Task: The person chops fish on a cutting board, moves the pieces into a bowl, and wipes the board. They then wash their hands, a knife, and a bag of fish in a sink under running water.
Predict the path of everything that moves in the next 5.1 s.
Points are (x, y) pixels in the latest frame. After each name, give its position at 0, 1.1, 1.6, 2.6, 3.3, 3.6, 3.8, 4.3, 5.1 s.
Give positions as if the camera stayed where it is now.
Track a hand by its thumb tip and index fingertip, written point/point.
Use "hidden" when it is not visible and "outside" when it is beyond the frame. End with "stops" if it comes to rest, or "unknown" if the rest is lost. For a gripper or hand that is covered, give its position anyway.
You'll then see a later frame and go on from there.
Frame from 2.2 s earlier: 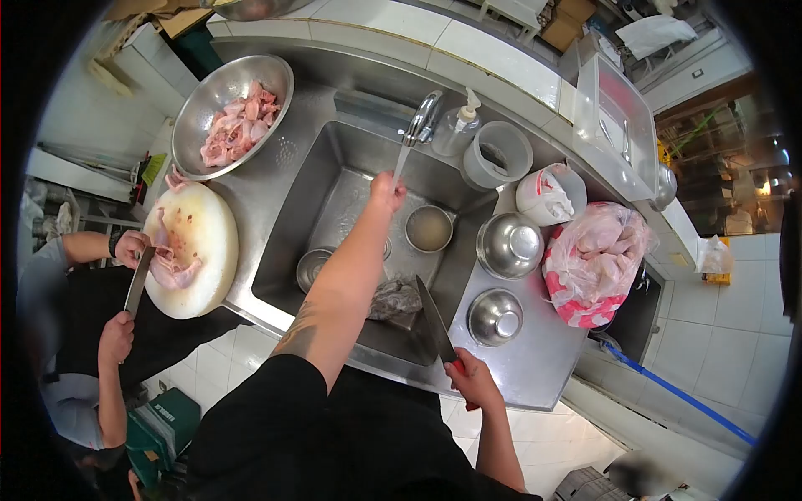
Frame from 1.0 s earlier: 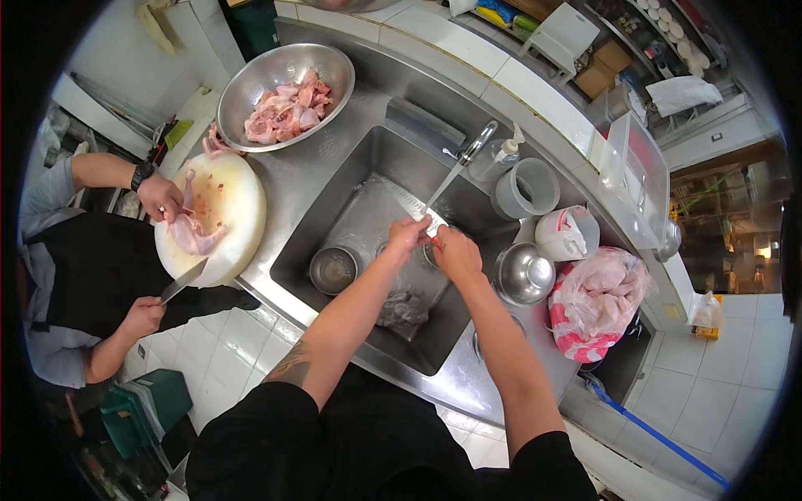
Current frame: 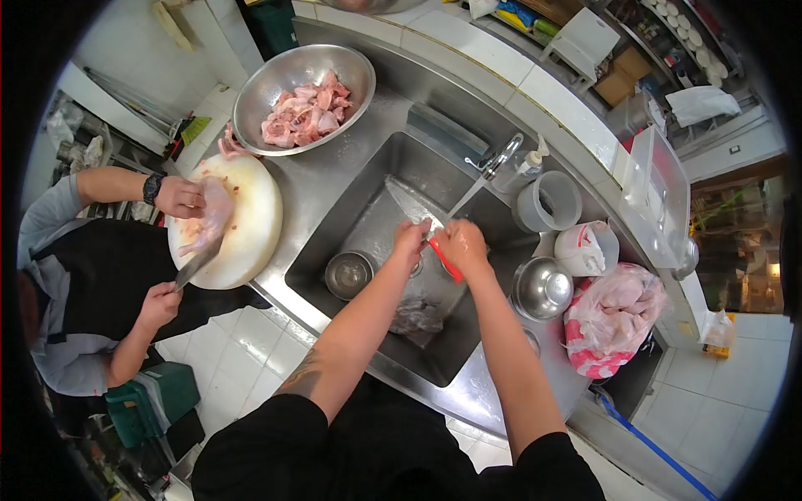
red-handled chef's knife: (424, 222) (437, 220) (466, 242) (498, 317) (454, 218) (454, 217) (491, 257) (538, 404) (548, 389)
left hand: (429, 219)/(424, 220) (455, 229)/(452, 235) (435, 209)/(441, 218) (458, 172)/(460, 192) (418, 227)/(411, 220) (453, 226)/(451, 231) (465, 228)/(460, 230) (463, 185)/(467, 189) (452, 195)/(454, 187)
right hand: (434, 230)/(446, 237) (452, 256)/(460, 253) (475, 278)/(484, 274) (509, 344)/(494, 345) (463, 235)/(457, 237) (464, 258)/(468, 242) (494, 295)/(499, 281) (519, 431)/(530, 425) (446, 249)/(447, 228)

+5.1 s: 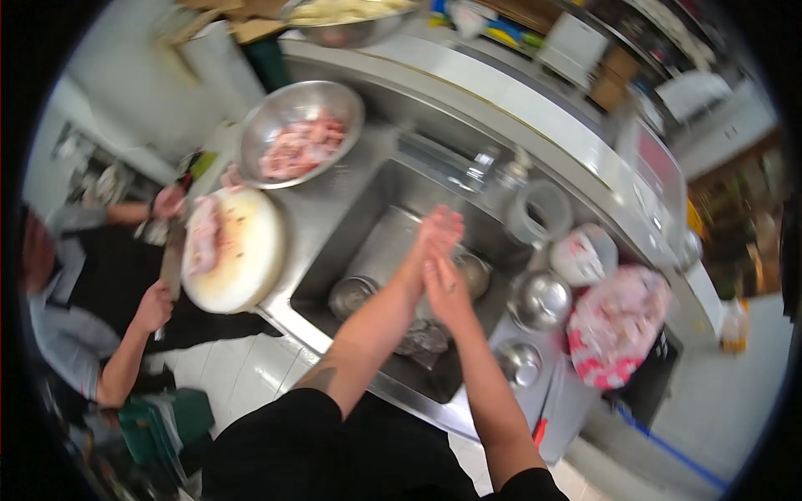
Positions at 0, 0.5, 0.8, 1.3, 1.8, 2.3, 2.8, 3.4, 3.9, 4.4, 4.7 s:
red-handled chef's knife: (550, 401) (550, 401) (550, 401) (550, 401) (550, 401) (553, 401) (552, 433) (455, 362) (315, 435) (222, 490) outside
left hand: (440, 214)/(442, 207) (440, 212)/(451, 209) (455, 206)/(460, 206) (432, 212)/(445, 211) (456, 198)/(456, 198) (457, 228)/(451, 218) (487, 220)/(468, 185) (353, 389)/(350, 380) outside outside outside
right hand: (428, 265)/(429, 245) (434, 199)/(428, 196) (458, 209)/(457, 204) (439, 212)/(442, 211) (435, 239)/(447, 227) (543, 428)/(551, 430) (535, 462)/(551, 457) (463, 377)/(460, 371) (337, 456)/(334, 448) (230, 497)/(225, 490) outside/(170, 500)

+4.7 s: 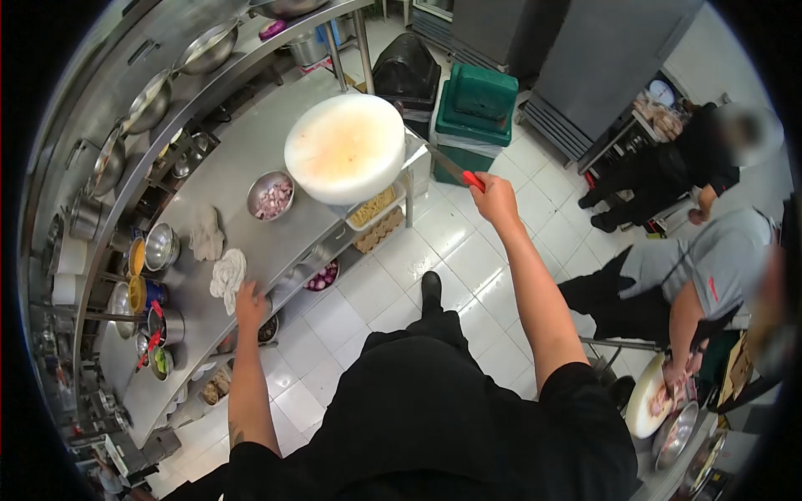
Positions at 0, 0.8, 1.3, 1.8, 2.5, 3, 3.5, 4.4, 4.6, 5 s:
red-handled chef's knife: (449, 164) (420, 114) (415, 121) stops
dark-handled cleaver: hidden hidden (394, 103) (389, 62) (400, 123) (396, 139) (399, 126) (387, 154) (394, 147) (406, 144)
left hand: (260, 296)/(253, 281) (262, 297)/(250, 290) (263, 299)/(252, 289) (257, 288)/(253, 288) (255, 277)/(247, 280) (256, 278)/(248, 282) (236, 273)/(226, 267) (262, 279)/(231, 255) (262, 280)/(232, 256) (266, 212)/(265, 221)
right hand: (473, 186)/(476, 177) (424, 99)/(422, 97) (400, 107)/(391, 105) (403, 36)/(395, 31) (429, 133)/(433, 133) (413, 151)/(416, 152) (412, 136)/(418, 120) (402, 160)/(402, 142) (407, 151)/(412, 137) (420, 148)/(421, 135)

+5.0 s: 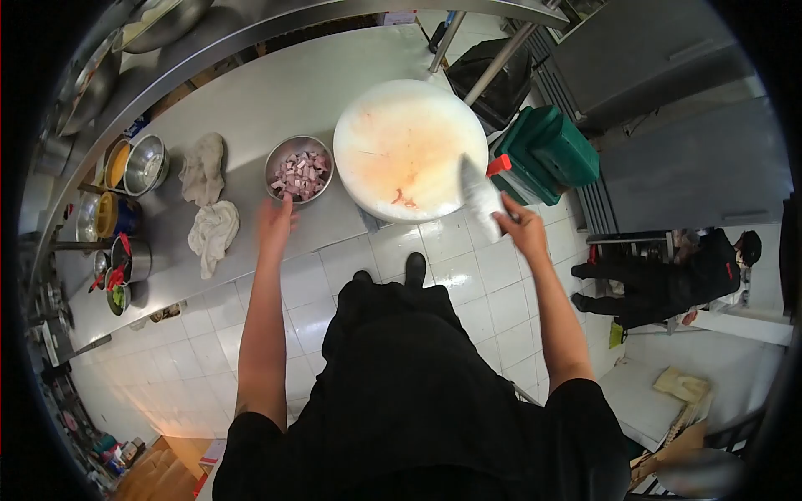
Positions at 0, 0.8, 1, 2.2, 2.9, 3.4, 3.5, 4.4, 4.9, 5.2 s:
dark-handled cleaver: (482, 198) (486, 165) (442, 200) (431, 214) (479, 160) (442, 184) (442, 189) (456, 155) (457, 143) (468, 148)
small steel bowl of chopped onion: (299, 169) (275, 147) stops
left hand: (289, 197)/(282, 198) (265, 230)/(268, 226) (268, 252)/(271, 246) (308, 331)/(310, 333) (303, 328)/(306, 331) (320, 339)/(323, 342) (321, 337)/(324, 341) (315, 333)/(318, 335) (313, 342)/(314, 342) (316, 335)/(319, 337)
right hand: (495, 214)/(501, 196) (491, 187)/(498, 171) (466, 208)/(469, 186) (459, 222)/(465, 202) (493, 173)/(500, 158) (461, 199)/(463, 177) (465, 195)/(466, 173) (471, 168)/(475, 152) (468, 159)/(474, 142) (474, 162)/(479, 147)

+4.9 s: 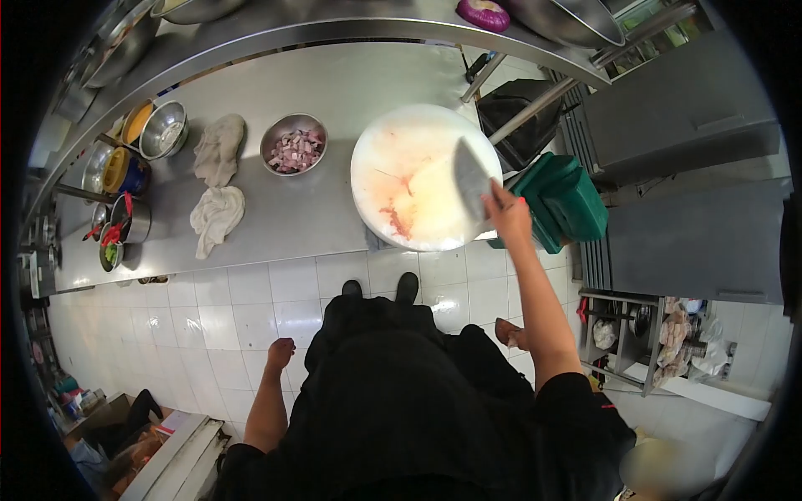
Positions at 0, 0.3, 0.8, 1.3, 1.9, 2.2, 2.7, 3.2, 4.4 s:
dark-handled cleaver: (474, 182) (483, 187) (466, 192) (434, 204) (469, 167) (446, 172) (445, 154) (418, 189) (394, 153)
left hand: (292, 341)/(293, 342) (296, 336)/(299, 338) (293, 325)/(295, 327) (308, 336)/(309, 338) (307, 327)/(310, 329) (305, 339)/(309, 343) (332, 352)/(333, 353) (392, 382)/(394, 382) (411, 394)/(410, 393)
right hand: (481, 200)/(490, 183) (487, 203)/(494, 189) (477, 210)/(486, 195) (456, 212)/(461, 190) (479, 183)/(487, 167) (462, 188)/(469, 171) (463, 170)/(464, 151) (440, 186)/(435, 164) (414, 156)/(408, 136)

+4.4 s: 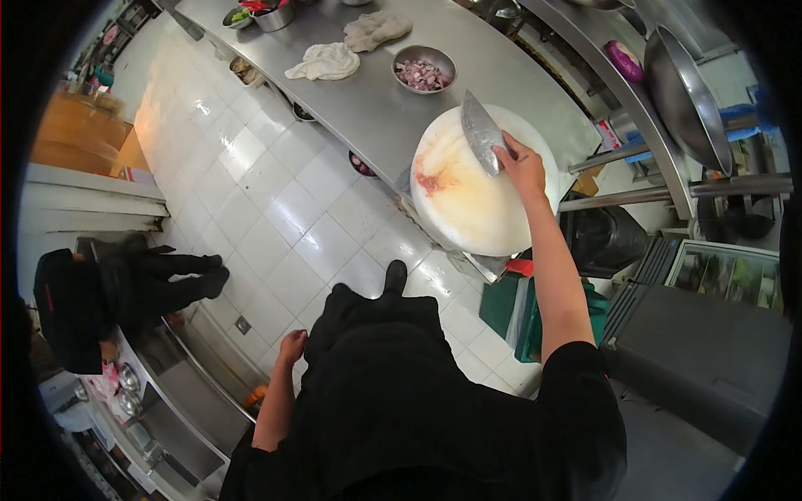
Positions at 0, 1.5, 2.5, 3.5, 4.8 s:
dark-handled cleaver: (484, 134) (284, 245) (498, 262) (362, 368) (355, 430)
grey-beige wiping cloth: (376, 30) (376, 30) (376, 30) (517, 71) (474, 143)
left hand: (304, 332)/(304, 332) (273, 365)/(278, 364) (331, 64)/(343, 46) (495, 75)/(518, 69) (464, 155)/(469, 140)
right hand: (495, 148)/(505, 134) (296, 258)/(305, 241) (501, 287)/(508, 279) (344, 382)/(357, 381) (341, 446)/(352, 440)

